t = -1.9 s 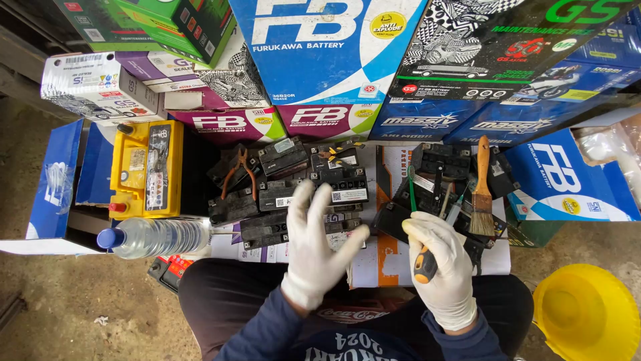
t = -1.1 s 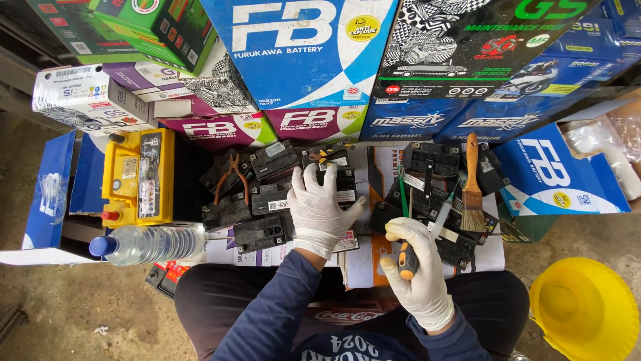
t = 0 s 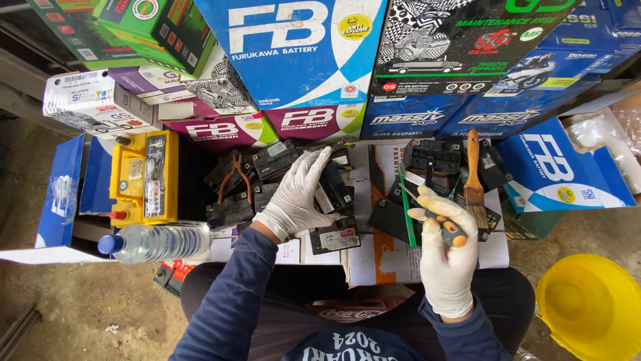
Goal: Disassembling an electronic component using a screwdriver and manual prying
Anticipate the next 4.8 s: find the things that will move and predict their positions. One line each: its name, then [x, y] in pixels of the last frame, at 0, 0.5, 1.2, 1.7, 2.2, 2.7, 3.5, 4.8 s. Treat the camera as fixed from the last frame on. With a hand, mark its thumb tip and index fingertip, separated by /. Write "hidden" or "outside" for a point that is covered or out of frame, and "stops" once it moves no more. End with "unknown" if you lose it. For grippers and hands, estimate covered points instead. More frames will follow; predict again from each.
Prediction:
screwdriver with black and orange handle: [439, 221] [422, 198] [399, 177] [389, 175] [384, 175] [384, 172] [376, 180] [365, 168]
right hand: [429, 220]/[432, 206] [440, 194]/[434, 178] [405, 167]/[400, 156] [388, 161]/[384, 153] [381, 162]/[379, 152] [377, 159]/[377, 150] [351, 164]/[377, 158] [364, 171]/[360, 134]

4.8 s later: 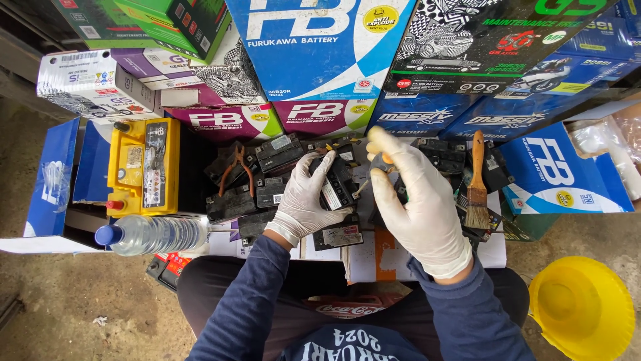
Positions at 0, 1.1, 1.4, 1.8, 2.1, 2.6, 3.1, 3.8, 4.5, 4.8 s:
right hand: [378, 172]/[377, 134] [383, 168]/[392, 124] [376, 171]/[391, 134] [373, 169]/[384, 134] [368, 172]/[370, 149] [382, 163]/[385, 127] [383, 167]/[373, 137] [392, 162]/[380, 133] [385, 163]/[384, 129] [380, 166]/[379, 140]

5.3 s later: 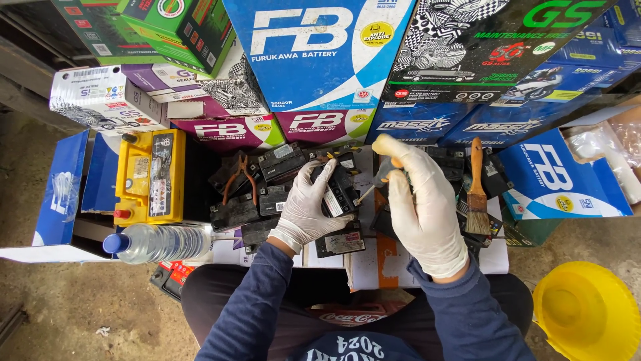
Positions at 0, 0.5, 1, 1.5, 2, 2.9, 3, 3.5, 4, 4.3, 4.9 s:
screwdriver with black and orange handle: [384, 173] [381, 180] [384, 169] [385, 176] [388, 176] [393, 181] [392, 182] [390, 186] [386, 186] [382, 190] [376, 187]
left hand: [349, 222]/[333, 158] [349, 223]/[334, 158] [350, 222]/[333, 158] [350, 223]/[334, 156] [357, 214]/[346, 181] [358, 209]/[356, 203] stops
right hand: [392, 170]/[381, 141] [374, 177]/[380, 149] [385, 171]/[385, 136] [379, 175]/[374, 148] [397, 174]/[385, 143] [393, 182]/[390, 156] [390, 183]/[390, 157] [376, 184]/[383, 159] [378, 184]/[379, 154] [371, 188]/[372, 160] [368, 189]/[369, 158]

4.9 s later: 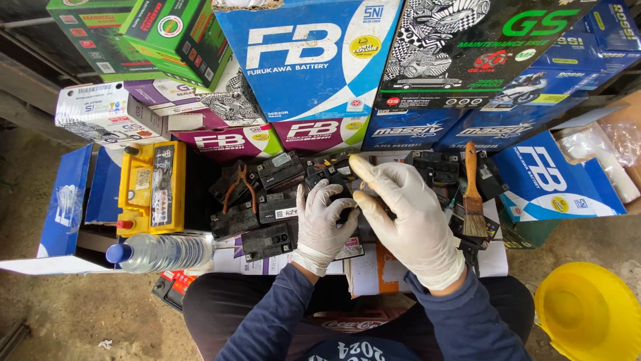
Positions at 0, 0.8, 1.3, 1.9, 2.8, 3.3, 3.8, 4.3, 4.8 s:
right hand: [360, 193]/[359, 163] [358, 191]/[363, 166] [358, 192]/[346, 163] [358, 185]/[357, 158] [355, 187]/[349, 162] [347, 194]/[342, 165] [352, 191]/[352, 164] [356, 189]/[363, 159] [377, 200]/[370, 151]

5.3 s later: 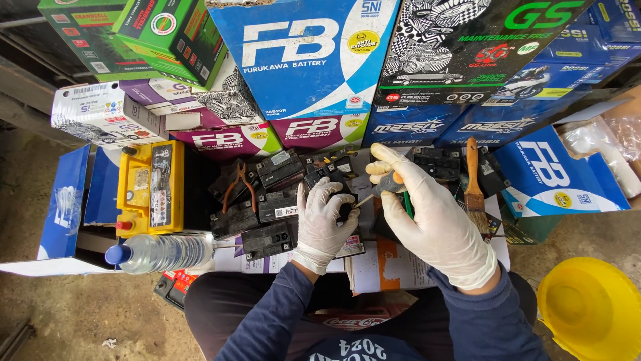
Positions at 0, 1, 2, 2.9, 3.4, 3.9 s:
screwdriver with black and orange handle: [385, 185] [382, 189] [382, 191] [376, 191] [379, 193] [375, 200]
right hand: [390, 198]/[376, 147] [386, 200]/[371, 155] [387, 203]/[371, 159] [366, 202]/[363, 168] [368, 200]/[370, 168] [361, 209]/[366, 180]

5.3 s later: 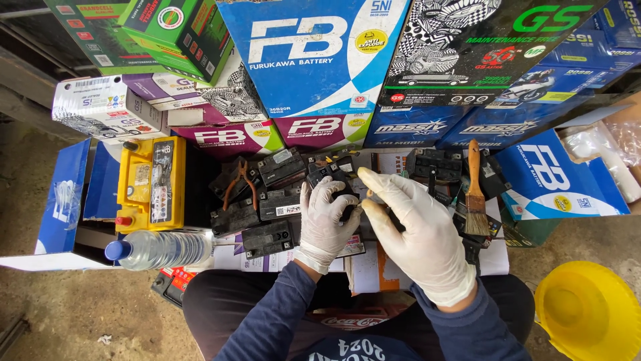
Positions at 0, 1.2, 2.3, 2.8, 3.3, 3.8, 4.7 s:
left hand: [358, 207]/[355, 202] [358, 215]/[340, 182] [361, 215]/[347, 189] [360, 209]/[355, 205] stops
right hand: [369, 202]/[365, 170] [395, 205]/[377, 173] [363, 200]/[370, 176] [378, 202]/[366, 163] [369, 198]/[356, 167] [366, 188]/[362, 154] [366, 191]/[362, 166]

